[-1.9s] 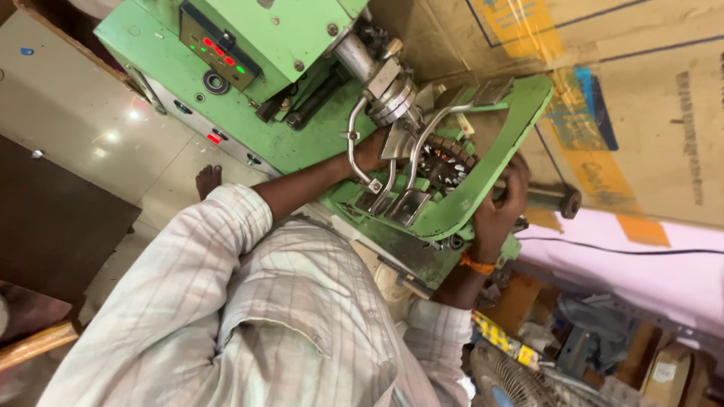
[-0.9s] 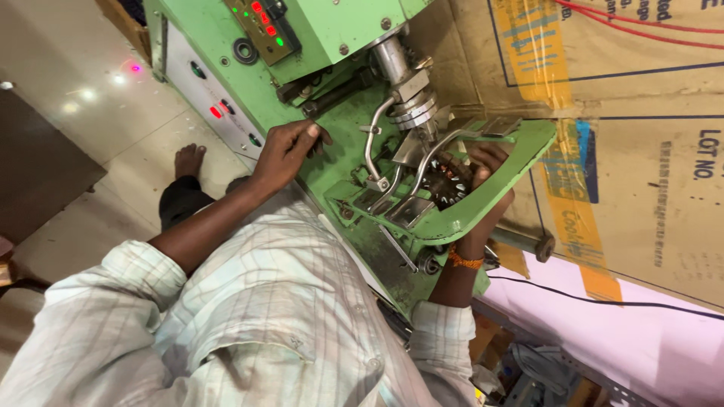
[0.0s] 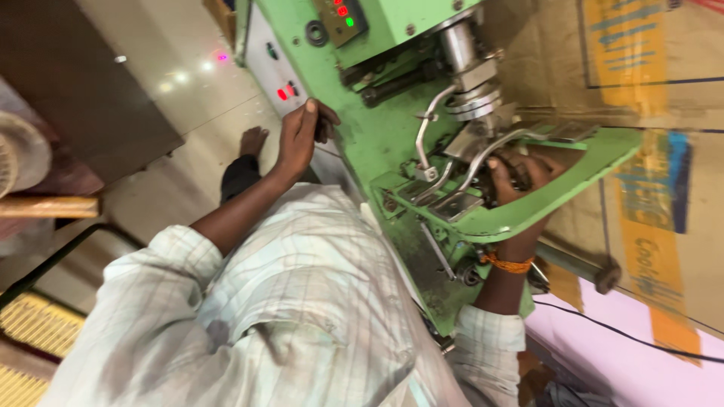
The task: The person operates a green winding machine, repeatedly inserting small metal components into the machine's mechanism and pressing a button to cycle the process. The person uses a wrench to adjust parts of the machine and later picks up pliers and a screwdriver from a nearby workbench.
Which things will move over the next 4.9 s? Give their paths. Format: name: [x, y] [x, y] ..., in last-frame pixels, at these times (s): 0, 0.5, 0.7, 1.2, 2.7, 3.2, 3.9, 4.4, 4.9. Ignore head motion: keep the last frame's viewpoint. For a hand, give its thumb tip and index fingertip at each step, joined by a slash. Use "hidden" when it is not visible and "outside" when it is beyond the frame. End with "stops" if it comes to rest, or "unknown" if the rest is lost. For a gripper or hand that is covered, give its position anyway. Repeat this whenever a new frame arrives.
slotted motor stator with copper windings: [509, 176] [507, 161] [502, 159] [494, 159] [483, 154] [487, 152] [489, 158] [498, 160] [496, 155]
left hand: [308, 102]/[334, 123] [264, 96]/[290, 106] [274, 100]/[283, 98] [257, 83]/[290, 93] [275, 189]/[266, 188] [280, 197]/[273, 188] [265, 201]/[259, 194] [260, 207]/[253, 203] [249, 197]/[245, 192]
right hand: [493, 165]/[514, 156] [492, 162]/[510, 156] [489, 158]/[513, 152] [485, 151]/[515, 144] [522, 165]/[507, 136] [536, 150]/[519, 137] [557, 152]/[558, 142] [559, 166]/[540, 156] [554, 157]/[531, 155]

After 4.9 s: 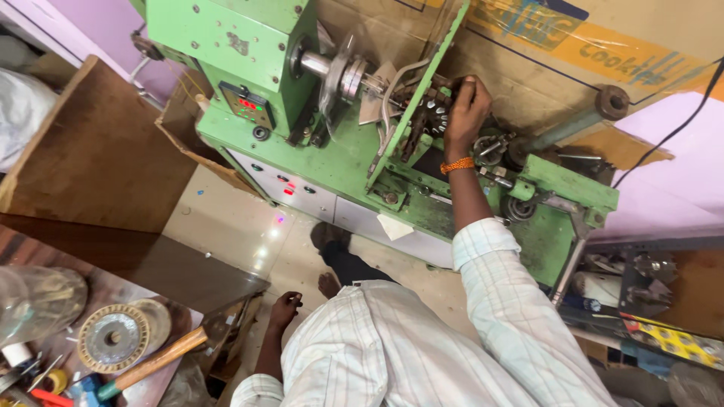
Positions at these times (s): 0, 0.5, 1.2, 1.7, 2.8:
left hand: [309, 284]/[307, 283] [311, 302]/[310, 305] [307, 285]/[306, 287] [300, 287]/[298, 288] [315, 280]/[313, 280]

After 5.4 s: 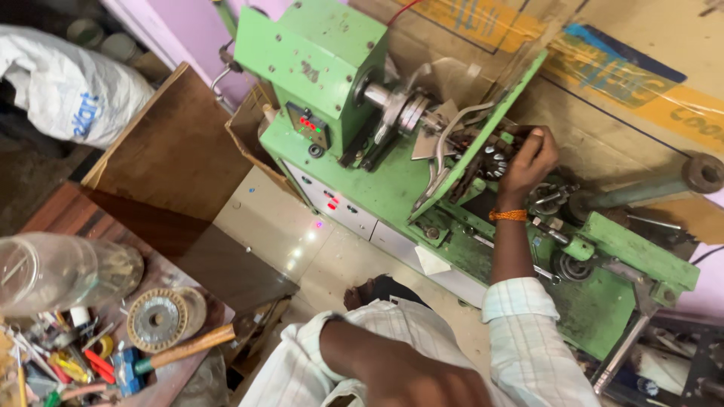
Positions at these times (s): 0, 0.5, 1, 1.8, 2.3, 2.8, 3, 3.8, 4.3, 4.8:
slotted motor stator with copper windings: [492, 157] [490, 159] [481, 158] [479, 149] [476, 147] [482, 148] [474, 148] [492, 151] [492, 151] [475, 151]
steel winding flyer with bent arm: [395, 110] [395, 110] [395, 110] [394, 163] [399, 132] [439, 80] [402, 147] [388, 146] [381, 145] [383, 150]
steel tailstock lever handle: [620, 353] [620, 353] [620, 353] [620, 353] [620, 353] [620, 353] [620, 353] [646, 355] [695, 348] [692, 362]
right hand: [539, 129]/[524, 137] [516, 133]/[496, 136] [509, 138]/[490, 137] [543, 149]/[532, 143] [549, 149]/[537, 144] [552, 148]/[539, 143] [560, 167]/[553, 159] [661, 373]/[657, 394] outside [503, 161]/[502, 145]

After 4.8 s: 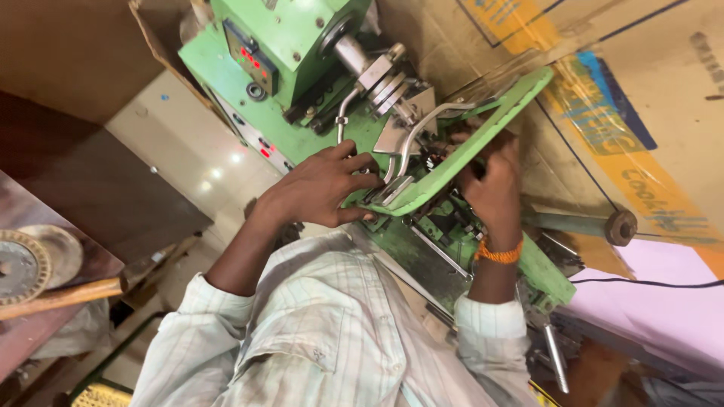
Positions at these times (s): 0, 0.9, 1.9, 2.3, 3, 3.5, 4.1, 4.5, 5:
slotted motor stator with copper windings: [447, 158] [432, 166] [435, 155] [442, 147] [447, 156] [447, 156] [446, 151] [448, 150] [441, 150]
steel winding flyer with bent arm: [342, 119] [354, 137] [341, 127] [335, 122] [346, 123] [346, 123] [363, 124] [374, 114] [388, 78]
steel tailstock lever handle: [554, 356] [554, 356] [554, 356] [554, 356] [554, 356] [517, 344] [501, 340] hidden hidden
left hand: [367, 219]/[381, 187] [381, 234]/[393, 190] [374, 226]/[386, 178] [373, 221]/[377, 172] [343, 169]/[349, 153] [329, 135]/[341, 155] [406, 40]/[428, 43] [399, 38]/[421, 32] [219, 140]/[254, 153]
right hand: [463, 162]/[467, 145] [480, 170]/[479, 154] [463, 151]/[469, 137] [452, 139]/[463, 123] [569, 363]/[541, 364] [526, 360]/[521, 361] [469, 131]/[485, 109] [447, 157]/[461, 131] [443, 157]/[454, 132]

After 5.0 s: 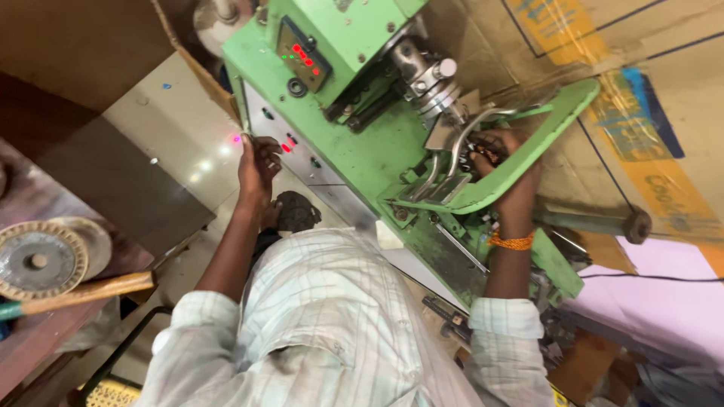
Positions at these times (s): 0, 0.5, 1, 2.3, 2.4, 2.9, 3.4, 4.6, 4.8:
steel ring wrench: [458, 246] [458, 246] [458, 246] [458, 246] [458, 246] [458, 246] [458, 246] [429, 254] [412, 252]
slotted motor stator with copper windings: [484, 151] [486, 152] [487, 151] [489, 149] [489, 148] [487, 150] [487, 147] [526, 182] [526, 182]
steel winding flyer with bent arm: [425, 79] [444, 72] [460, 55] [450, 67] [451, 66] [390, 152] [387, 118] [373, 111] [394, 106]
left hand: [247, 132]/[280, 146] [454, 80]/[446, 67] [406, 108]/[406, 90] [416, 111]/[420, 91] [415, 110]/[425, 90] [459, 68]/[458, 55] [392, 196]/[401, 188] [362, 191]/[371, 188] [364, 174]/[375, 167]
right hand: [474, 158]/[486, 134] [477, 156]/[489, 134] [471, 158]/[486, 138] [472, 148]/[488, 136] [471, 148]/[489, 135] [467, 152]/[486, 137] [462, 151]/[482, 135] [431, 273]/[436, 271] [418, 282]/[416, 270]

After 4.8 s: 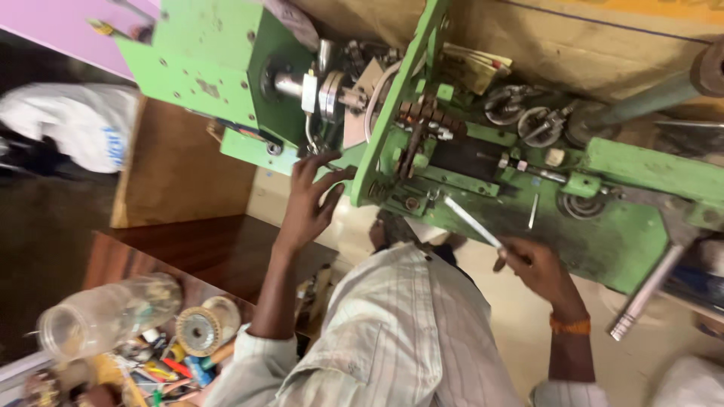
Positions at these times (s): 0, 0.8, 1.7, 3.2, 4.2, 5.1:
steel ring wrench: [475, 225] [419, 224] [424, 263] [437, 257] [567, 184] [491, 45]
steel winding flyer with bent arm: [309, 127] [307, 144] stops
left hand: [341, 188]/[348, 177] [378, 140]/[410, 171] [428, 151]/[422, 166] [423, 171]/[441, 177] [397, 171]/[425, 158] [378, 164]/[411, 149]
right hand: [501, 254]/[497, 241] [394, 268]/[415, 233] [374, 313]/[417, 269] [395, 302]/[424, 275] [518, 232]/[527, 218] [508, 59]/[520, 70]

